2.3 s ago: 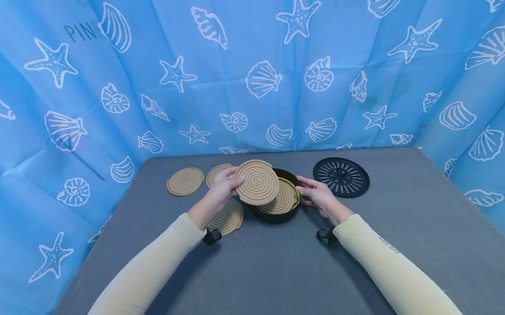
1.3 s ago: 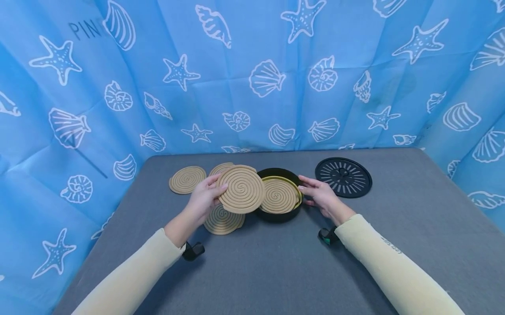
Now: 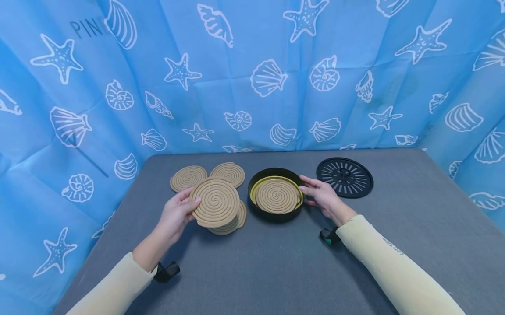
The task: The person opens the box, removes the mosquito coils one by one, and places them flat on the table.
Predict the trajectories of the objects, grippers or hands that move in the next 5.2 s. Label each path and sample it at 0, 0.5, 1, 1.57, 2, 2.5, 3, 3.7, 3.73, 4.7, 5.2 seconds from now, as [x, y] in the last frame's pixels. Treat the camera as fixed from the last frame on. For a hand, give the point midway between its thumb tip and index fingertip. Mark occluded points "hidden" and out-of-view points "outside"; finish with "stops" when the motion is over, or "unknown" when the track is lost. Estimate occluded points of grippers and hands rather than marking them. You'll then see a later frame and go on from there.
tan spiral mosquito coil: [215, 202] [199, 207] [189, 212] [181, 214] [175, 214] [171, 214] [175, 215] stops
left hand: [203, 192] [185, 199] [177, 203] [170, 207] [164, 208] [160, 210] [165, 210] [150, 199] [150, 197] [188, 184] [202, 187]

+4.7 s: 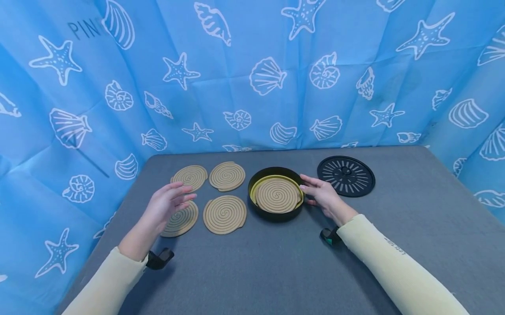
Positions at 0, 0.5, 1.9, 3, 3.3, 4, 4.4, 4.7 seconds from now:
left hand: [188, 184] [201, 187] [256, 180] [267, 170] [267, 171] [270, 174] [274, 181] [274, 180]

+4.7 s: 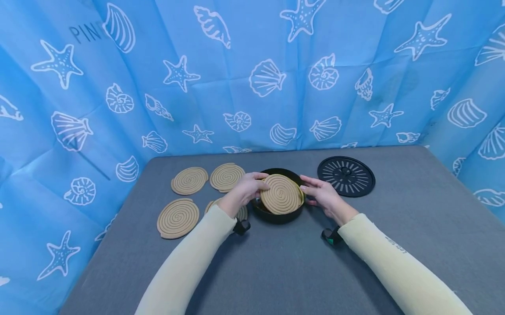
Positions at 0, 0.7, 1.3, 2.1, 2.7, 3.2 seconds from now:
tan spiral mosquito coil: [280, 193] [266, 189] [250, 199] [239, 224] [229, 252] [223, 262]
left hand: [275, 181] [255, 177] [238, 186] [229, 208] [224, 229] [222, 239]

